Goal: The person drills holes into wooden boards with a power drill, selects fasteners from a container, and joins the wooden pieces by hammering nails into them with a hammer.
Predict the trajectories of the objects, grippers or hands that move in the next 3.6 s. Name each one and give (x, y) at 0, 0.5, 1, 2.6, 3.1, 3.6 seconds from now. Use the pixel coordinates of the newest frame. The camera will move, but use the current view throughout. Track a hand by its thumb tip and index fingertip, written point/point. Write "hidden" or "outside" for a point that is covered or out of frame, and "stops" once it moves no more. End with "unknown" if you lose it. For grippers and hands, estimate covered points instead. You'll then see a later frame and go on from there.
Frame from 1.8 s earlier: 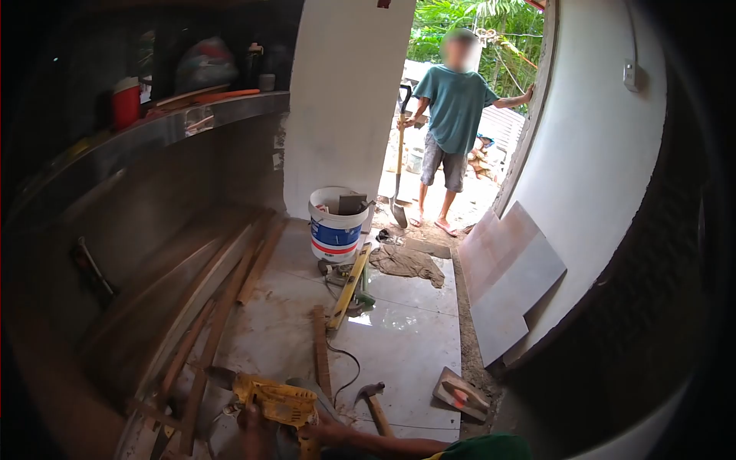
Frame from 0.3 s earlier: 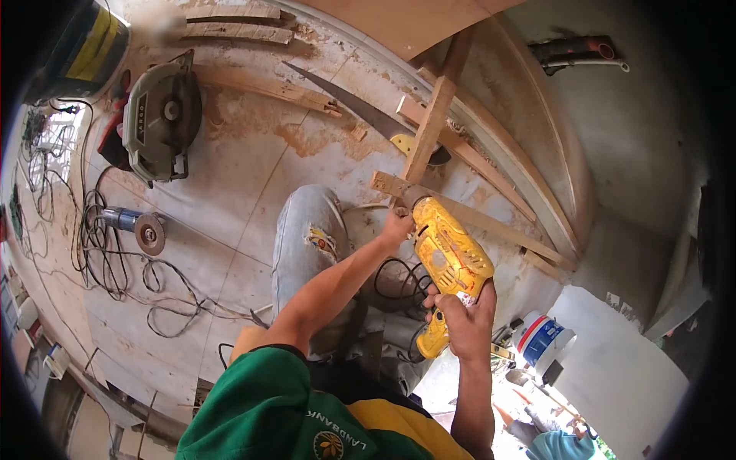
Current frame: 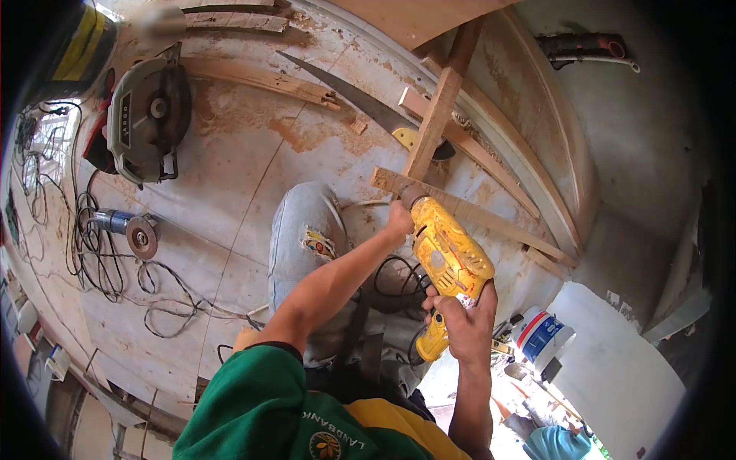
yellow power drill: (450, 253) (438, 244) (437, 242) (431, 244) (392, 283) hidden
left hand: (421, 194)/(416, 204) (420, 185)/(418, 199) (419, 186)/(417, 199) (403, 248)/(393, 243) (371, 263)/(407, 266) (474, 343)/(480, 343)
right hand: (440, 297)/(457, 265) (431, 287)/(448, 257) (432, 284)/(449, 252) (422, 280)/(440, 249) (385, 321)/(413, 292) (466, 400)/(471, 399)

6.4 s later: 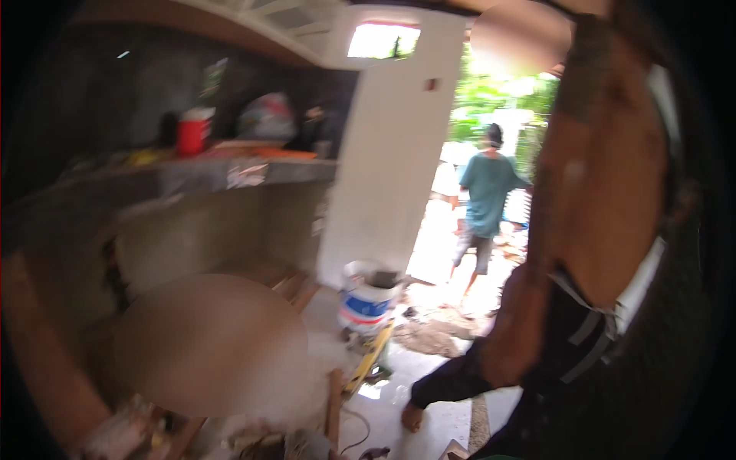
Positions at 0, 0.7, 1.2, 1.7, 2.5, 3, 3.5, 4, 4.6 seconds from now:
left hand: (208, 428)/(244, 415) outside outside outside outside outside outside outside outside
right hand: outside/(323, 456) outside/(323, 452) outside/(313, 452) outside/(314, 454) outside/(315, 453) outside/(321, 448) outside/(322, 447) outside outside

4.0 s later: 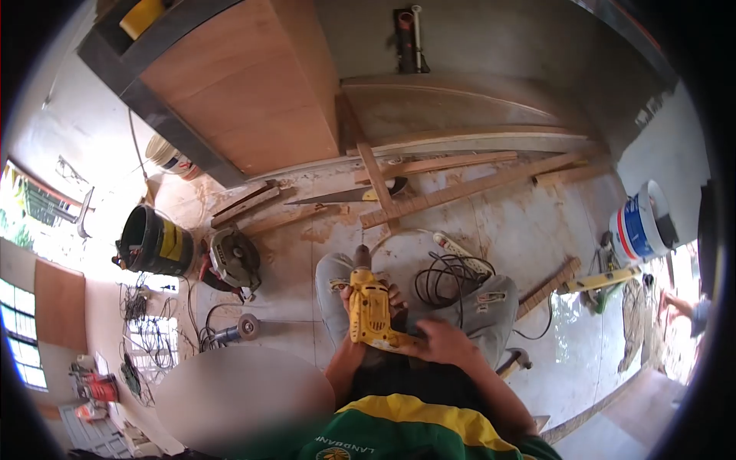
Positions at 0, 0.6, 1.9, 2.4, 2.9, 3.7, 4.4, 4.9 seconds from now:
yellow power drill: (369, 308) (359, 284) (394, 193) stops
yellow cup of fasteners: (143, 16) (143, 16) (143, 16) (143, 16) (141, 53) (381, 318) (373, 332) (376, 329)
left hand: (348, 288)/(386, 286) (326, 263)/(372, 262) (329, 247)/(325, 243) unknown
right hand: (405, 343)/(421, 322) (384, 340)/(401, 325) (392, 222)/(407, 207) unknown

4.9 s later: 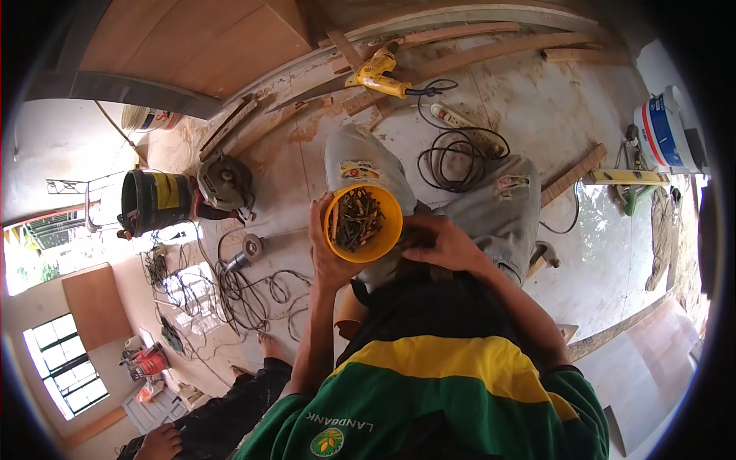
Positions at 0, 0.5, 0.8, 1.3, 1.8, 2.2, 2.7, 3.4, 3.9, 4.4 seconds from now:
yellow cup of fasteners: (362, 223) (361, 224) (363, 222) (362, 215) (367, 221) (367, 221) (370, 223) (371, 221) (368, 220) (377, 225)
left hand: (383, 249)/(312, 201) (381, 248)/(313, 202) (381, 246)/(314, 197) (377, 244)/(320, 193) (381, 252)/(323, 192) (380, 251)/(323, 188) (380, 251)/(327, 190) (381, 249)/(330, 188) (381, 251)/(324, 183) (384, 252)/(345, 187)
right hand: (407, 256)/(399, 223) (409, 248)/(403, 225) (410, 255)/(409, 248) (360, 242)/(362, 233) (381, 247)/(371, 225) (380, 249)/(382, 235) (395, 262)/(380, 245) (389, 246)/(390, 238) (410, 232)/(417, 215) (408, 240)/(400, 220)

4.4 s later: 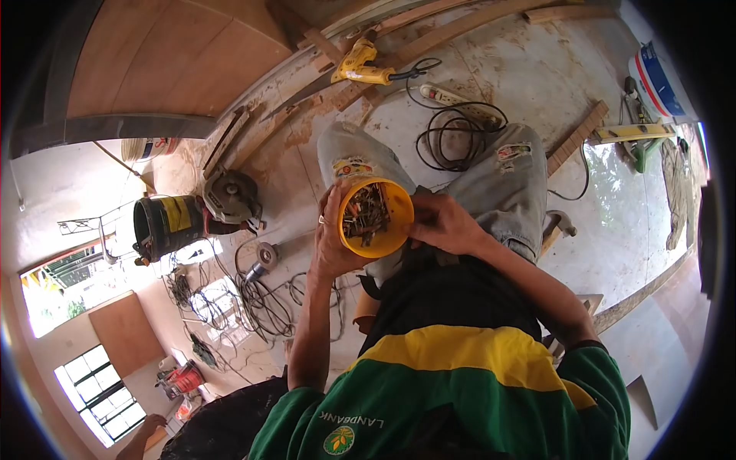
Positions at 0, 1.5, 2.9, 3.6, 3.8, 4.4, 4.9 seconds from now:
thin metal drill bit: hidden hidden (392, 200) (394, 221) (395, 227) (386, 238) hidden
left hand: (387, 244)/(334, 185) (393, 240)/(346, 187) (393, 239)/(335, 189) (395, 236)/(339, 194) (397, 235)/(342, 197) (393, 243)/(324, 198) (393, 238)/(331, 194)
right hand: (408, 229)/(398, 209) (362, 215)/(363, 214) (401, 211)/(405, 205) (402, 228)/(409, 222) (404, 237)/(408, 232) (401, 248)/(408, 242) (375, 209)/(379, 198)

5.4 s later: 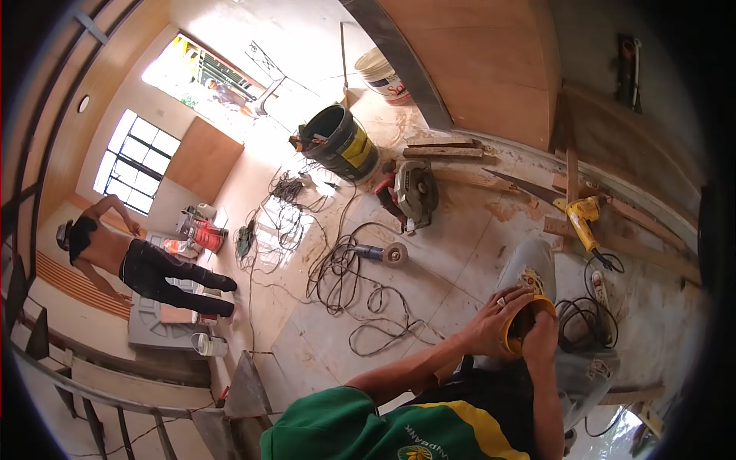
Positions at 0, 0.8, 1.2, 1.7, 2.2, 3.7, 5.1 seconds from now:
thin metal drill bit: hidden (556, 340) (544, 333) (550, 329) (552, 328) (551, 330) (569, 322)
right hand: (530, 310)/(530, 299) (569, 349)/(570, 343) (553, 342)/(555, 337) (574, 343)/(568, 337) (573, 344)/(568, 332) (573, 343)/(564, 334) (580, 319)/(579, 317)

